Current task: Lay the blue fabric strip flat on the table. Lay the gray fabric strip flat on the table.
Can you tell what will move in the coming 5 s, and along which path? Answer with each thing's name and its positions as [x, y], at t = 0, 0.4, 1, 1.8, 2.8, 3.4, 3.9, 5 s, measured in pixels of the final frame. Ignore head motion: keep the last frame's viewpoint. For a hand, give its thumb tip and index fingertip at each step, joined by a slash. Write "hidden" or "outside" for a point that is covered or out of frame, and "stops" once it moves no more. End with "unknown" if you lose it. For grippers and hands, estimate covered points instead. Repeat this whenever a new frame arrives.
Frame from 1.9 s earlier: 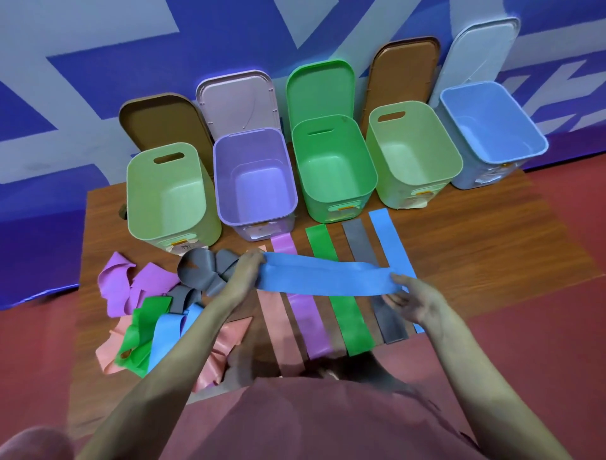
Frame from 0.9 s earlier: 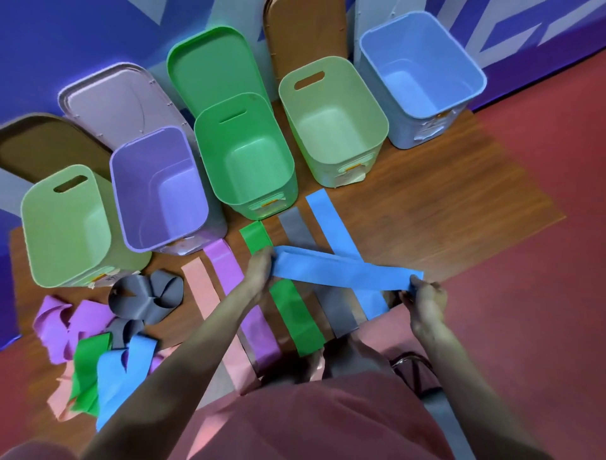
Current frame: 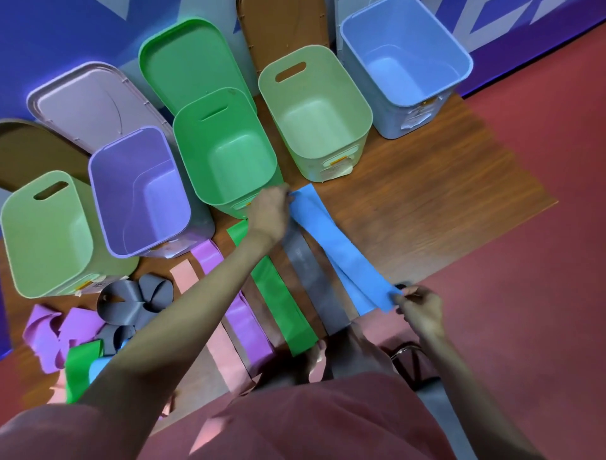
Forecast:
blue fabric strip: [343, 252] [338, 251] [339, 252] [326, 241] stops
gray fabric strip: [135, 300] [135, 300] [135, 300] [135, 300] [148, 296] [92, 319] [73, 319] [122, 307]
left hand: [287, 196]/[287, 202] [292, 192]/[296, 193] [293, 190]/[299, 191] [264, 257]/[265, 241] [108, 308]/[96, 306] [41, 324]/[34, 321] outside [81, 374]/[60, 339]
right hand: [394, 295]/[398, 294] [366, 307]/[371, 304] [368, 302]/[370, 307] [338, 306]/[350, 296] [169, 337]/[160, 310] [137, 318]/[133, 286] [104, 319]/[104, 299] [149, 272]/[114, 268]

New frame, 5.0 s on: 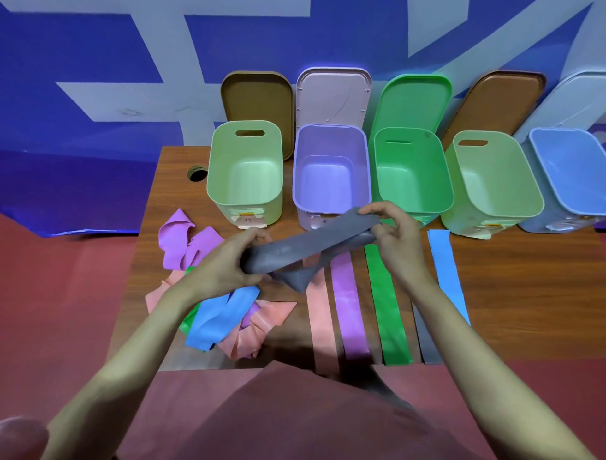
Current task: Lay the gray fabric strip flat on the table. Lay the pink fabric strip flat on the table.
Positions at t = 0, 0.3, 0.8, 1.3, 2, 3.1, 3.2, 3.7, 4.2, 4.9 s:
gray fabric strip: [311, 247] [321, 247] [345, 255] [354, 278] [409, 309] [428, 302] [428, 303] [427, 297] [427, 293] [415, 291]
left hand: [267, 280]/[271, 245] [267, 291]/[272, 287] [279, 287]/[276, 287] [281, 278]/[284, 269] [357, 256]/[367, 249] [414, 238]/[418, 236] [409, 247]/[416, 243] [410, 254]/[412, 251] [364, 276]/[368, 266] [277, 271]/[275, 267]
right hand: [375, 231]/[359, 215] [379, 228]/[364, 210] [400, 223]/[404, 215] [427, 279]/[437, 265] [456, 364]/[464, 367] [436, 356]/[441, 356] [435, 355]/[442, 356] [433, 356]/[439, 355] [432, 358]/[443, 359] [329, 336]/[331, 320]

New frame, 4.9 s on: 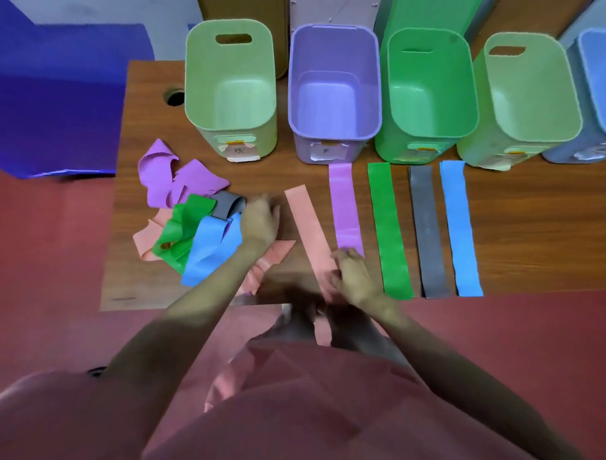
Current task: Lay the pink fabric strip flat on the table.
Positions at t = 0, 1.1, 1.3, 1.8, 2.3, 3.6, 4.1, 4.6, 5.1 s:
pink fabric strip: [314, 242] [309, 223] [309, 225] [308, 219] stops
pink fabric strip: [268, 263] [268, 263] [268, 263] [261, 255] [265, 221] [285, 215] [310, 202] [287, 212] [275, 225]
left hand: [274, 207]/[272, 203] [293, 166]/[295, 166] [286, 168]/[289, 162] [259, 265]/[257, 245] [255, 249]/[254, 236] [242, 236]/[230, 206] [217, 220]/[229, 214] [225, 183]/[239, 185] [233, 168]/[237, 186]
right hand: [331, 273]/[333, 257] [318, 259]/[318, 243] [315, 256]/[316, 244] [286, 249]/[281, 240] [296, 214]/[294, 213] [356, 178]/[347, 181] [394, 188]/[389, 192] [334, 222]/[338, 196] [314, 236]/[311, 240]

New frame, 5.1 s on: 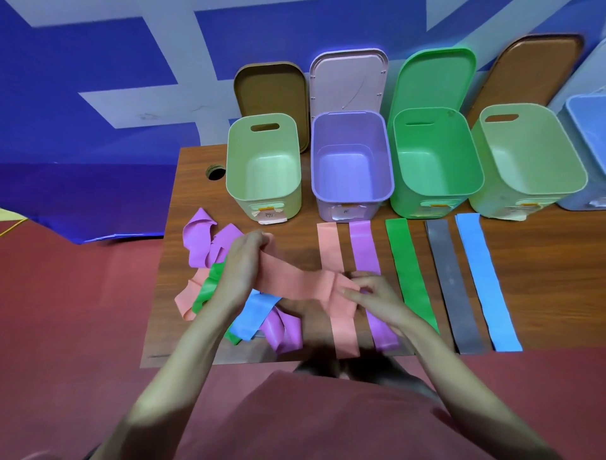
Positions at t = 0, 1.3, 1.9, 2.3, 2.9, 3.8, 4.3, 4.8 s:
pink fabric strip: [303, 283] [257, 322] [246, 317] [233, 315] [244, 316] [289, 277] [322, 276] [340, 263]
left hand: [267, 235]/[270, 249] [239, 282]/[227, 300] [232, 294]/[228, 290] [231, 297]/[227, 295] [233, 296]/[232, 297] [244, 240]/[245, 244] [281, 233]/[281, 230] [305, 222]/[308, 221]
right hand: [338, 291]/[336, 295] [303, 338]/[297, 331] [298, 333]/[291, 332] [292, 326]/[295, 327] [290, 322]/[310, 324] [368, 314]/[369, 294] [381, 335]/[368, 311] [372, 336]/[380, 325]

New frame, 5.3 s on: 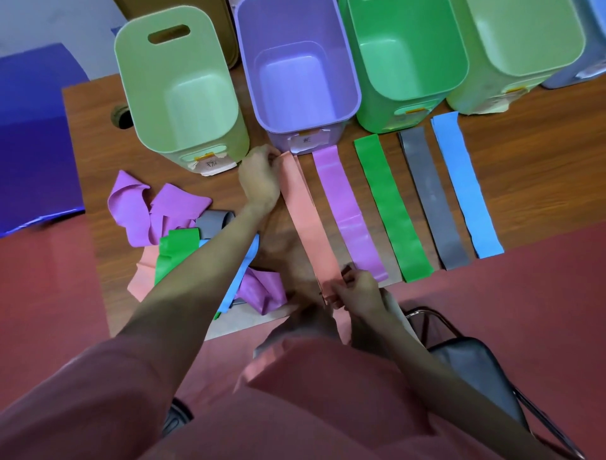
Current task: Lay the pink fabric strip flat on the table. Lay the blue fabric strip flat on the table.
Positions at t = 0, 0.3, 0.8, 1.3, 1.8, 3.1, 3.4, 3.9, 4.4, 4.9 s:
pink fabric strip: [311, 226] [311, 226] [312, 226] [304, 215] [322, 254] stops
blue fabric strip: [242, 268] [242, 268] [242, 268] [242, 268] [226, 258] [213, 252] [234, 241] [250, 224] [264, 211] [315, 167]
left hand: [277, 160]/[280, 157] [278, 163]/[284, 158] [277, 164]/[281, 161] [262, 199]/[254, 192] [231, 262]/[204, 257] [208, 230]/[212, 246] [229, 208]/[236, 224] [225, 190]/[235, 200] [256, 170]/[252, 167] [275, 99]/[277, 103]
right hand: [331, 283]/[337, 292] [328, 283]/[338, 294] [329, 285]/[338, 291] [309, 283]/[315, 266] [274, 260]/[265, 236] [273, 208]/[265, 193] [252, 257]/[248, 228] [270, 206]/[266, 200] [301, 199]/[281, 164] [315, 228]/[318, 223]

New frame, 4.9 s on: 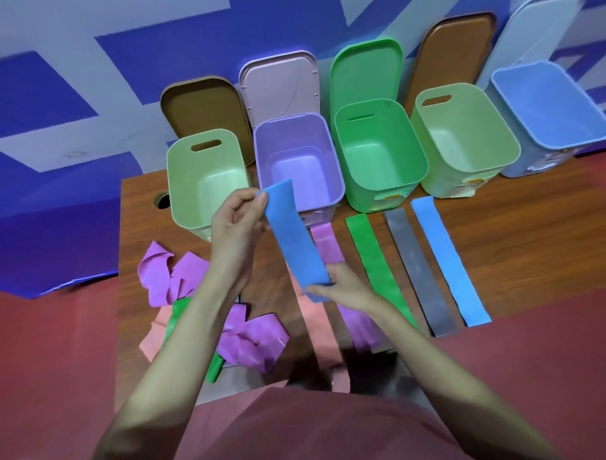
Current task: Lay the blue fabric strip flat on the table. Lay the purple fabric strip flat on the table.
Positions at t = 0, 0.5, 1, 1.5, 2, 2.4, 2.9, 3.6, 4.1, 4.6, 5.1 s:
blue fabric strip: [296, 242] [414, 255] [461, 255] [453, 257] [450, 256] [449, 255] [446, 259] stops
purple fabric strip: [253, 340] [253, 340] [253, 340] [253, 340] [253, 340] [253, 340] [253, 340] [254, 340] [242, 315] [240, 284] [246, 280]
left hand: [267, 196]/[267, 200] [380, 203]/[380, 200] [436, 193]/[434, 192] [423, 199]/[420, 197] [414, 204]/[413, 200] [422, 219]/[421, 206] [334, 268]/[330, 249] [252, 371]/[247, 338] [221, 312]/[218, 310] [199, 295]/[214, 272] [191, 277]/[210, 260]
right hand: [304, 291]/[308, 287] [449, 314]/[449, 313] [481, 317]/[486, 314] [471, 309]/[477, 315] [468, 309]/[476, 315] [470, 309]/[491, 310] [395, 313]/[400, 293] [292, 353]/[273, 322] [258, 331]/[255, 319] [260, 282]/[264, 287] [274, 283]/[279, 280]

